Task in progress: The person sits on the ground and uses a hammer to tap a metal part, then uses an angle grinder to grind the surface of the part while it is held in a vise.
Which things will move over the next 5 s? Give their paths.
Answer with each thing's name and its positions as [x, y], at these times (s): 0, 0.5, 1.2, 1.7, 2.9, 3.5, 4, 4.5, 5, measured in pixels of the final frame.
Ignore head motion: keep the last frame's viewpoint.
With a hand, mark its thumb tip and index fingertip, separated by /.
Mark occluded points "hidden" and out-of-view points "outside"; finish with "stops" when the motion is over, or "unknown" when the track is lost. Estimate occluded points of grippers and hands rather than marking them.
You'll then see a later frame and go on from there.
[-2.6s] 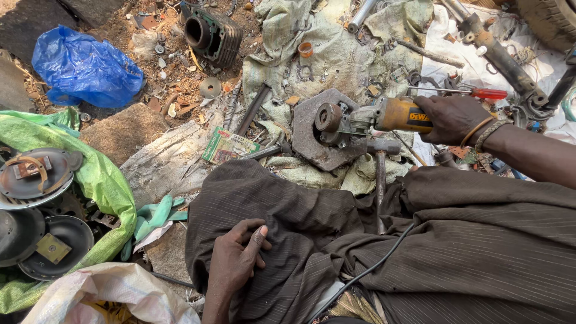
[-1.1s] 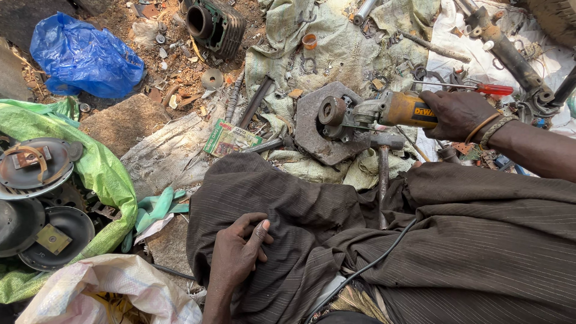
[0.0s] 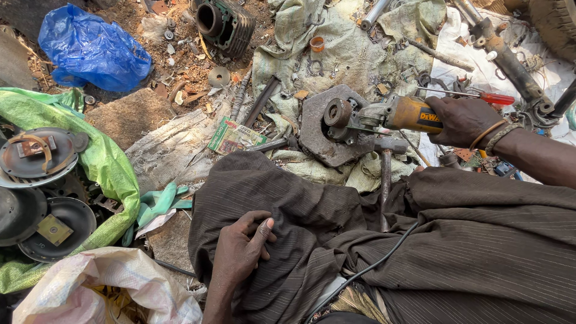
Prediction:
right hand: [429, 137]/[435, 111] [429, 138]/[433, 111] [430, 137]/[434, 110] [429, 138]/[430, 109] [443, 140]/[442, 107] [435, 142]/[436, 109] stops

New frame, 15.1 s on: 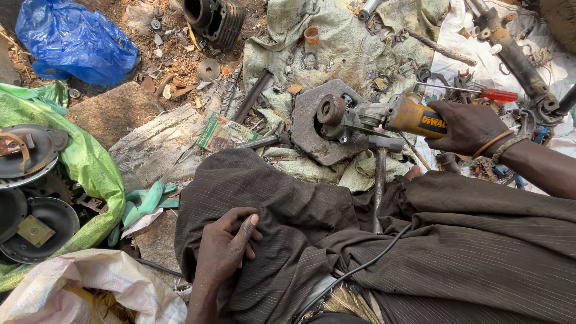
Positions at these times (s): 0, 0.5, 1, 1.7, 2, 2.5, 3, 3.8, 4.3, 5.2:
yellow DeWalt angle grinder: [409, 116] [410, 116] [412, 116] [414, 112] [416, 111] [419, 110] [419, 108] stops
left hand: [255, 219]/[257, 213] [256, 221]/[257, 214] [259, 219]/[260, 213] [262, 217]/[263, 211] [263, 217]/[264, 211] [265, 217]/[266, 211] stops
right hand: [430, 146]/[430, 110] [427, 146]/[431, 115] [431, 145]/[434, 113] [433, 143]/[436, 110] [434, 140]/[438, 110] [436, 140]/[441, 109] [436, 138]/[442, 108] stops

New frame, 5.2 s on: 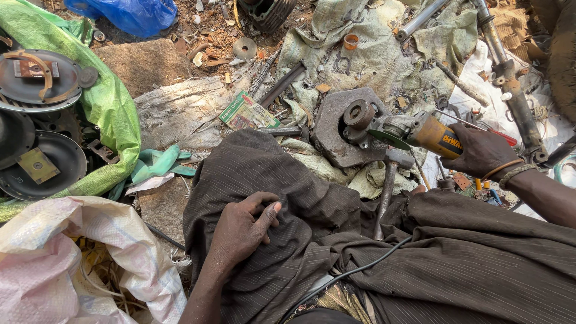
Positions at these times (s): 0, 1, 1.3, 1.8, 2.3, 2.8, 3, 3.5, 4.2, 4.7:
yellow DeWalt angle grinder: [429, 133] [431, 134] [431, 134] [432, 134] [432, 134] [431, 135] [431, 135] [433, 141] [420, 146] [414, 152]
left hand: [278, 207]/[276, 200] [279, 207]/[277, 201] [278, 208]/[276, 200] [278, 208]/[276, 201] [278, 208]/[276, 202] [277, 208]/[275, 201] [277, 208]/[275, 201] [274, 208]/[273, 202] [258, 211]/[255, 209] [260, 208]/[258, 205]
right hand: [441, 164]/[449, 138] [439, 165]/[450, 140] [439, 166]/[450, 141] [439, 165]/[451, 140] [438, 165]/[451, 140] [438, 165]/[450, 139] [438, 165]/[449, 139] [446, 170]/[454, 138] [426, 177]/[436, 144] [426, 180]/[429, 144]

